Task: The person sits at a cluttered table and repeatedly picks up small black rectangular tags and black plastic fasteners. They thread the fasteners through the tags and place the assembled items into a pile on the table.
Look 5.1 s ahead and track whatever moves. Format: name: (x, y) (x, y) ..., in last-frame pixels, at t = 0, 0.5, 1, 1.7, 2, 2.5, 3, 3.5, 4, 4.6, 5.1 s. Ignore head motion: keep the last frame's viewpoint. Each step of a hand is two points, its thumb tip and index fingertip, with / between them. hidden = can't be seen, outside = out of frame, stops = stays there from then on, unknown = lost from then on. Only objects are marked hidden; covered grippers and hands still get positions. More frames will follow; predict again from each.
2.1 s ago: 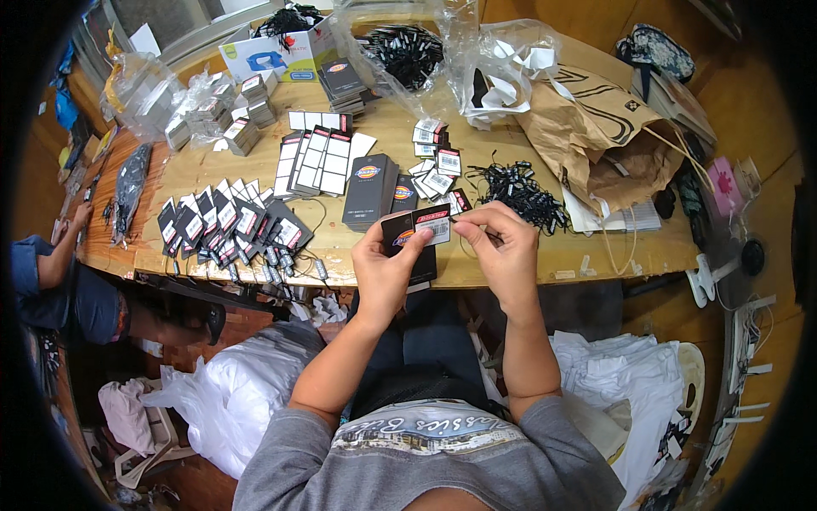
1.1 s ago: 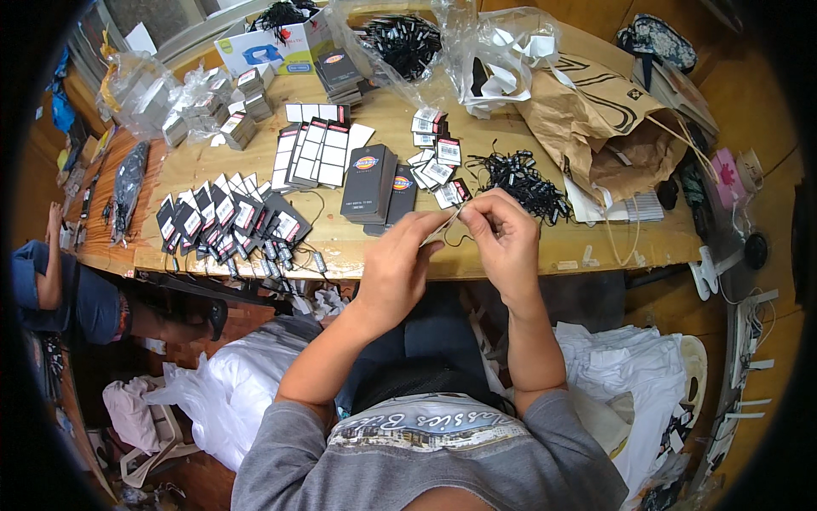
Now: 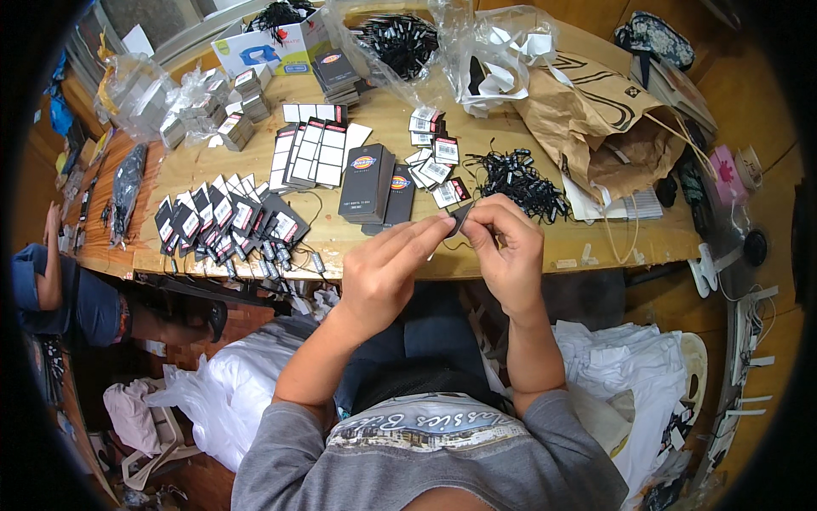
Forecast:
black hang tag set with barcode label: (454, 220) (433, 229) (422, 255) (398, 267) (410, 267) (396, 274) (405, 291) (420, 296) (464, 333) (407, 321) (207, 212)
black string fastener: (453, 243) (442, 243) (452, 242) (466, 240) (458, 247) (454, 247) (455, 251) (462, 260) (463, 262) (436, 275) hidden
left hand: (413, 249)/(443, 218) (418, 238)/(418, 223) (420, 232)/(424, 217) (355, 217)/(362, 210) (424, 247)/(435, 235) (432, 257)/(428, 223) (439, 255)/(435, 223) (454, 257)/(448, 220) (449, 302)/(478, 287) (409, 314)/(413, 283) (229, 191)/(243, 180)
right hand: (464, 222)/(472, 220) (450, 234)/(461, 233) (440, 236)/(447, 231) (471, 244)/(469, 228) (469, 245)/(468, 232) (465, 243)/(463, 235) (464, 245)/(462, 239) (471, 255)/(469, 248) (471, 250)/(473, 240) (442, 269)/(442, 262) (289, 295)/(288, 288)

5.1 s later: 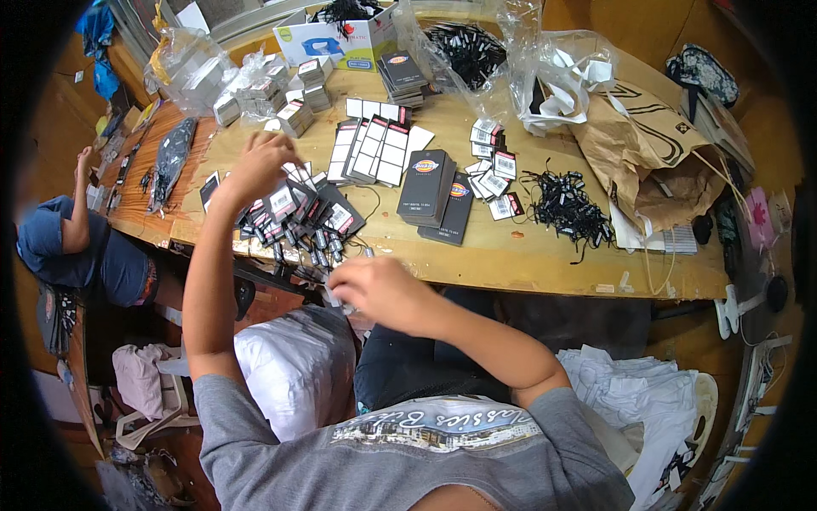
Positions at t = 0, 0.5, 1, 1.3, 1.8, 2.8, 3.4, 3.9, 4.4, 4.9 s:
black hang tag set with barcode label: (262, 192) (278, 192) stops
black Dickies hang tag set: (423, 183) (425, 187) (431, 163) (453, 145) (452, 184) (499, 252) (537, 247) (524, 275) (474, 298) (449, 243)
black string fastener: hidden hidden hidden hidden hidden (565, 228) (590, 136) (597, 131) (622, 204) (496, 245)
left hand: (285, 175)/(301, 166) (394, 168)/(397, 118) (402, 107)/(393, 82) (455, 110)/(458, 98) (437, 145)/(441, 135) (498, 216)/(501, 208) (543, 212)/(546, 204) (534, 241)/(539, 240) (484, 267)/(491, 259) (463, 239)/(441, 225)
right hand: (340, 285)/(339, 278) (425, 197)/(437, 155) (446, 129)/(443, 120) (471, 103)/(475, 101) (501, 168)/(515, 154) (568, 237)/(571, 226) (601, 141)/(588, 132) (610, 128)/(595, 127) (691, 145)/(675, 129) (491, 249)/(497, 251)

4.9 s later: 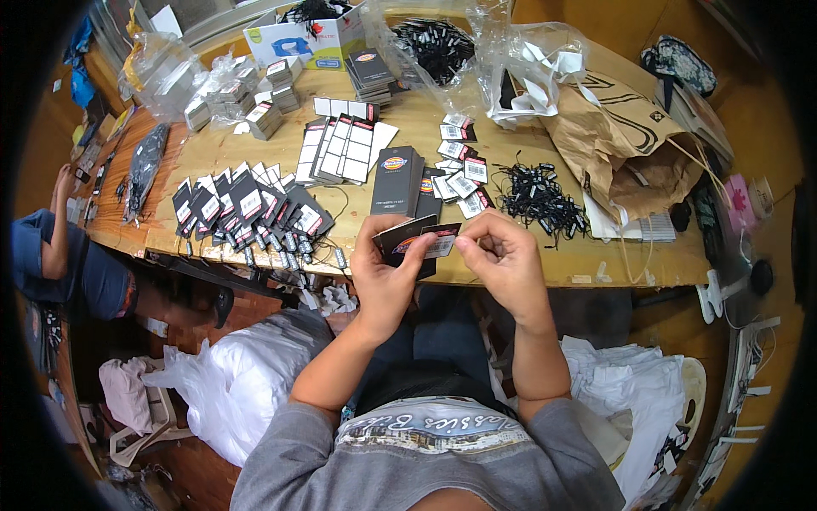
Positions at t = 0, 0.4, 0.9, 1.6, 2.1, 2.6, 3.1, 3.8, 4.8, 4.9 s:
black Dickies hang tag set: (415, 240) (424, 243) (438, 242) (439, 247) (448, 247) (449, 246) (443, 277) (412, 279) (414, 270) (417, 274)
black string fastener: (465, 240) (467, 258) (469, 280) (467, 241) (458, 278) (456, 276) (457, 274) (481, 280) stops
left hand: (430, 236)/(407, 222) (438, 244)/(423, 229) (426, 257)/(433, 225) (427, 257)/(431, 235) (433, 262)/(443, 238) (430, 258)/(433, 242) (439, 264)/(443, 249) (381, 251)/(385, 246) (465, 283)/(467, 259) (471, 288)/(472, 260)
right hand: (459, 244)/(465, 246) (460, 243)/(463, 248) (470, 229)/(473, 231) (468, 249)/(475, 243) (466, 243)/(476, 236) (464, 256)/(476, 251) (466, 253)/(478, 249) (485, 286)/(481, 278) (490, 277)/(493, 270) (490, 282)/(490, 274)

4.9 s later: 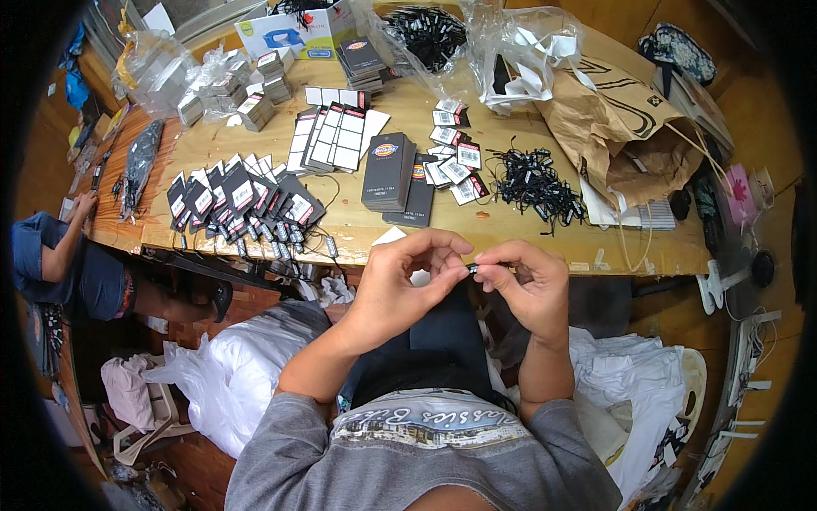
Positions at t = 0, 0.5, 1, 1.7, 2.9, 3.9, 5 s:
black Dickies hang tag set: (408, 261) (478, 326) (455, 320) (393, 312) (210, 170) stops
black string fastener: (471, 270) (468, 260) (464, 261) (434, 283) hidden hidden hidden
black Dickies hang tag set: (384, 167) (384, 167) (384, 167) (384, 167) (388, 169) (386, 157) (426, 183)
left hand: (463, 274)/(463, 246) (476, 301)/(480, 282) (456, 292)/(458, 285) (394, 308)/(408, 294) (354, 145)/(354, 108) (360, 105)/(360, 98) (408, 206)/(409, 171)
right hand: (482, 268)/(482, 260) (478, 245)/(481, 242) (469, 248)/(469, 244) (440, 273)/(439, 268) (395, 172)/(399, 130) (397, 109)/(407, 109) (444, 182)/(457, 167)

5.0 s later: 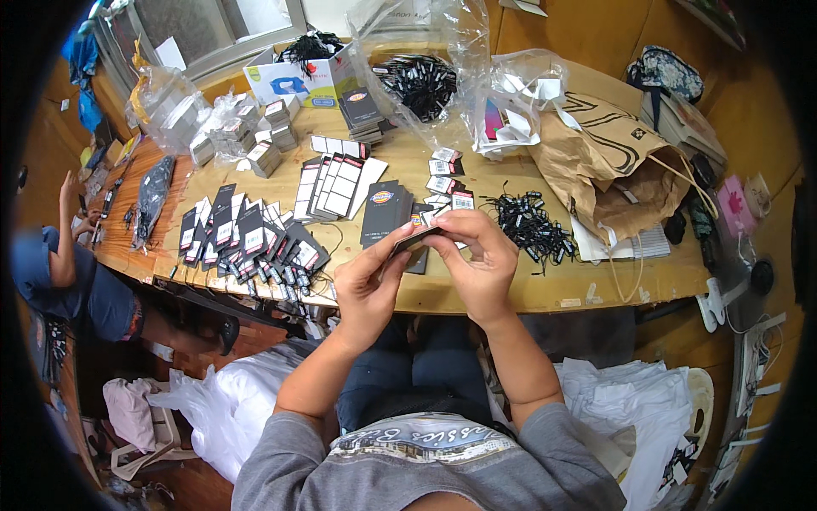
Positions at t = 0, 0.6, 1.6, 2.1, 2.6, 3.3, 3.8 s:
black Dickies hang tag set: (416, 235) (383, 277) (424, 265) (391, 273) (398, 282) (347, 296) (381, 321)
clear plastic bag of white paper scraps: (514, 102) (514, 102) (514, 102) (514, 102) (514, 102) (554, 93) (574, 103)
brown paper bag: (610, 166) (610, 166) (610, 166) (610, 166) (610, 166) (630, 162) (638, 176)
left hand: (401, 255)/(401, 224) (364, 262)/(365, 244) (415, 249)/(417, 231) (384, 256)/(384, 238) (389, 267)/(390, 251) (336, 283)/(334, 265) (376, 312)/(381, 295)
right hand: (433, 233)/(443, 219) (480, 196)/(483, 184) (435, 234)/(442, 222) (514, 165)/(509, 160) (471, 159)/(463, 152) (536, 118)/(539, 115) (561, 128)/(557, 124)

